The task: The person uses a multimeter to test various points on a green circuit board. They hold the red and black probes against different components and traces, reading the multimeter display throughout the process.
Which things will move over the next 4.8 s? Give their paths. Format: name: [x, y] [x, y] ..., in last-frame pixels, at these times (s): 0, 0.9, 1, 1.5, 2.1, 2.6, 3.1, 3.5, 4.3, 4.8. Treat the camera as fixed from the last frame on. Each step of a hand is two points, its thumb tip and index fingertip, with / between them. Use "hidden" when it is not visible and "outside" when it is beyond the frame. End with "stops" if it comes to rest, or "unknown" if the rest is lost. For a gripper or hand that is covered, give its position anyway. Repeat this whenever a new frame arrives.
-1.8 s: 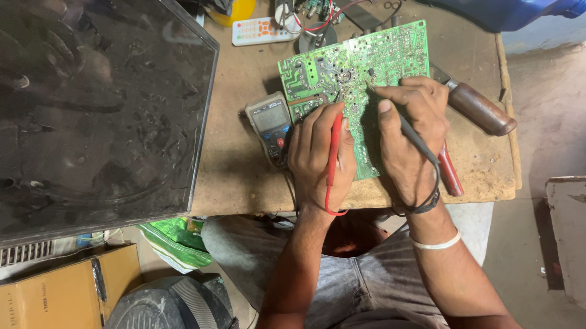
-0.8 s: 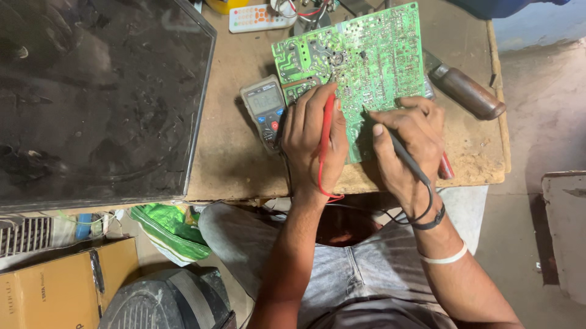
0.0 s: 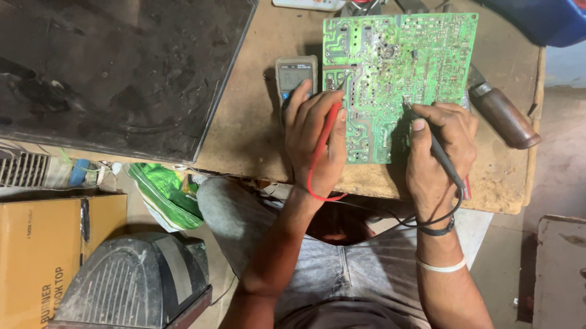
red multimeter probe: [326, 131] [326, 147] [325, 145] [321, 147] [320, 147] [318, 148] stops
black multimeter probe: [435, 146] [403, 167] [399, 171] [403, 167] [400, 168] [398, 171] [388, 176] [389, 173] [393, 173] [388, 176]
left hand: [341, 113]/[338, 95] [342, 128]/[340, 116] [343, 128]/[341, 118] [341, 129]/[338, 118] [340, 128]/[338, 118] stops
right hand: [415, 120]/[418, 115] [378, 147]/[382, 141] [371, 156]/[374, 148] [374, 149]/[375, 144] [368, 151]/[372, 147] [368, 151]/[369, 145] [362, 158]/[364, 149] stops

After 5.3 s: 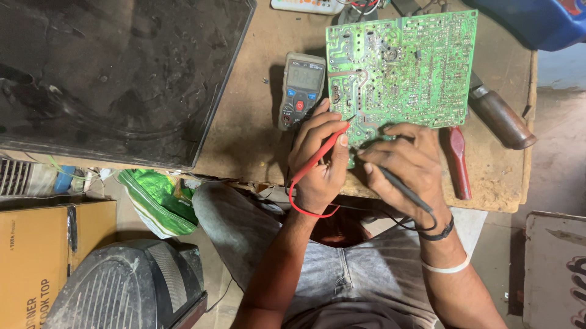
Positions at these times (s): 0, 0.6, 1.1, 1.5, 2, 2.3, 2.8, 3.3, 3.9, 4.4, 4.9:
black multimeter probe: [395, 181] [397, 176] [398, 177] [399, 176] [399, 175] [401, 180] [408, 175] [414, 167] [407, 158] [414, 151] [414, 151]
right hand: [367, 163]/[368, 155] [369, 160]/[368, 151] [370, 160]/[368, 151] [371, 160]/[370, 151] [372, 157]/[372, 148] [373, 158]/[374, 152] [377, 155]/[378, 150] [388, 148]/[394, 140] [380, 149]/[396, 142] [400, 142]/[405, 129] [399, 143]/[401, 131]

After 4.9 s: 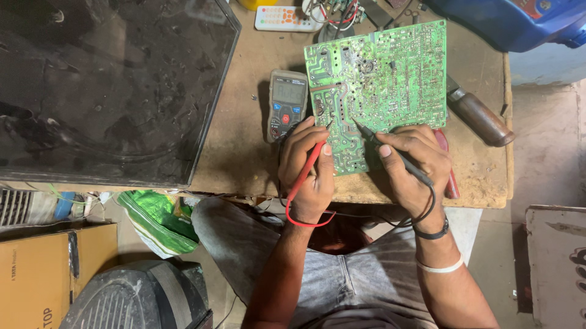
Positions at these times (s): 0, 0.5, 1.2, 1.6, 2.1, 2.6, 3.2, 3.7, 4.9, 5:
red multimeter probe: [309, 164] [309, 164] [307, 164] [309, 163] [308, 163] [309, 166] [309, 161] [301, 140] [310, 137] [311, 140]
black multimeter probe: [396, 155] [392, 152] [392, 153] [391, 151] [388, 151] [389, 154] [399, 156] [402, 156] [411, 160] [414, 160]
left hand: [326, 143]/[323, 134] [325, 142]/[322, 131] [323, 142]/[322, 132] [324, 142]/[322, 130] [323, 142]/[321, 130] [324, 145]/[323, 134] [329, 138]/[325, 126] [321, 135]/[308, 119] [325, 135]/[314, 118] [329, 135]/[318, 120]
right hand: [381, 149]/[381, 137] [378, 148]/[380, 134] [379, 149]/[379, 135] [376, 148]/[379, 131] [374, 149]/[376, 132] [375, 152]/[377, 135] [383, 155]/[387, 134] [388, 155]/[390, 134] [395, 159]/[401, 140] [399, 157]/[403, 138]

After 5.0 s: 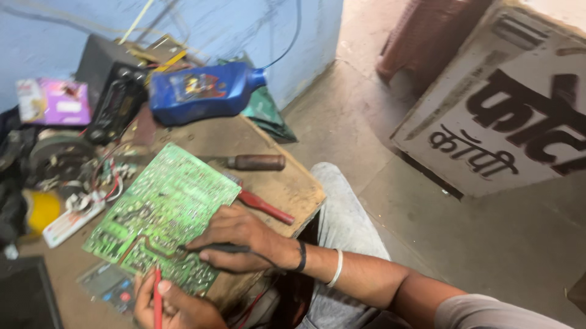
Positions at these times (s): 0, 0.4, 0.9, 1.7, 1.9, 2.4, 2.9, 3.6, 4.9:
red multimeter probe: [157, 298] [175, 306] [179, 308] [157, 314] [160, 311] [156, 307] [158, 308] [157, 304] [161, 317]
black multimeter probe: [217, 248] [223, 245] [222, 247] [216, 256] [219, 255] [217, 255] [216, 254] [213, 253] [204, 254]
left hand: [165, 282]/[155, 277] [175, 276]/[169, 269] [175, 280]/[169, 274] [161, 290]/[149, 283] [165, 287]/[155, 281] [162, 290]/[150, 282] [165, 288]/[152, 282] [165, 285]/[154, 282] [158, 290]/[147, 286]
right hand: [204, 258]/[192, 247] [214, 253]/[201, 240] [209, 257]/[197, 245] [204, 268]/[192, 253] [206, 266]/[194, 253] [204, 267]/[192, 255] [205, 267]/[192, 253] [203, 268]/[189, 253] [199, 261]/[187, 249]

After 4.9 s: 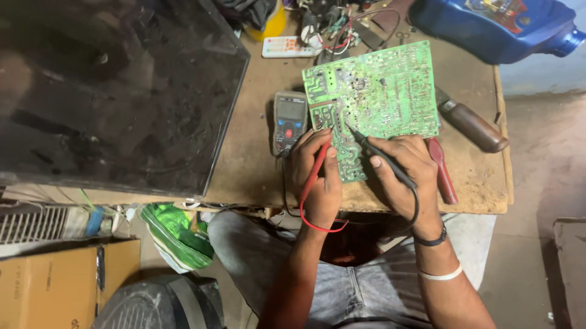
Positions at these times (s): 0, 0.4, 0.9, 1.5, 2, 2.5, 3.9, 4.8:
black multimeter probe: [382, 156] [383, 154] [383, 157] [387, 158] [388, 156] [380, 163] [419, 136] [414, 129]
right hand: [371, 158]/[373, 140] [374, 155]/[375, 138] [373, 157]/[373, 142] [375, 157]/[375, 140] [379, 155]/[383, 138] [372, 163]/[374, 150] [408, 139]/[416, 113] [413, 142]/[420, 120]

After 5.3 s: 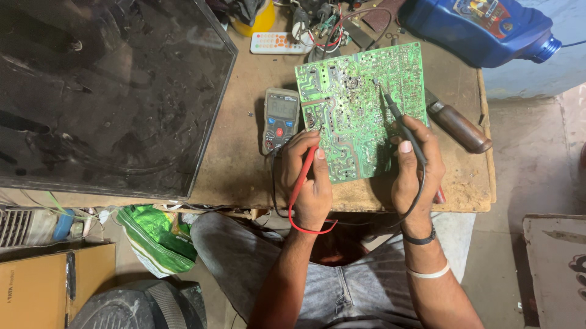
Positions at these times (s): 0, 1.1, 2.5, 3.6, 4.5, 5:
black multimeter probe: [405, 127] [403, 147] [396, 149] [388, 143] [363, 141] [366, 155]
right hand: [404, 142]/[408, 120] [404, 160]/[401, 137] [395, 162]/[395, 139] [390, 153]/[389, 135] [359, 164]/[353, 148] [374, 167]/[363, 159]

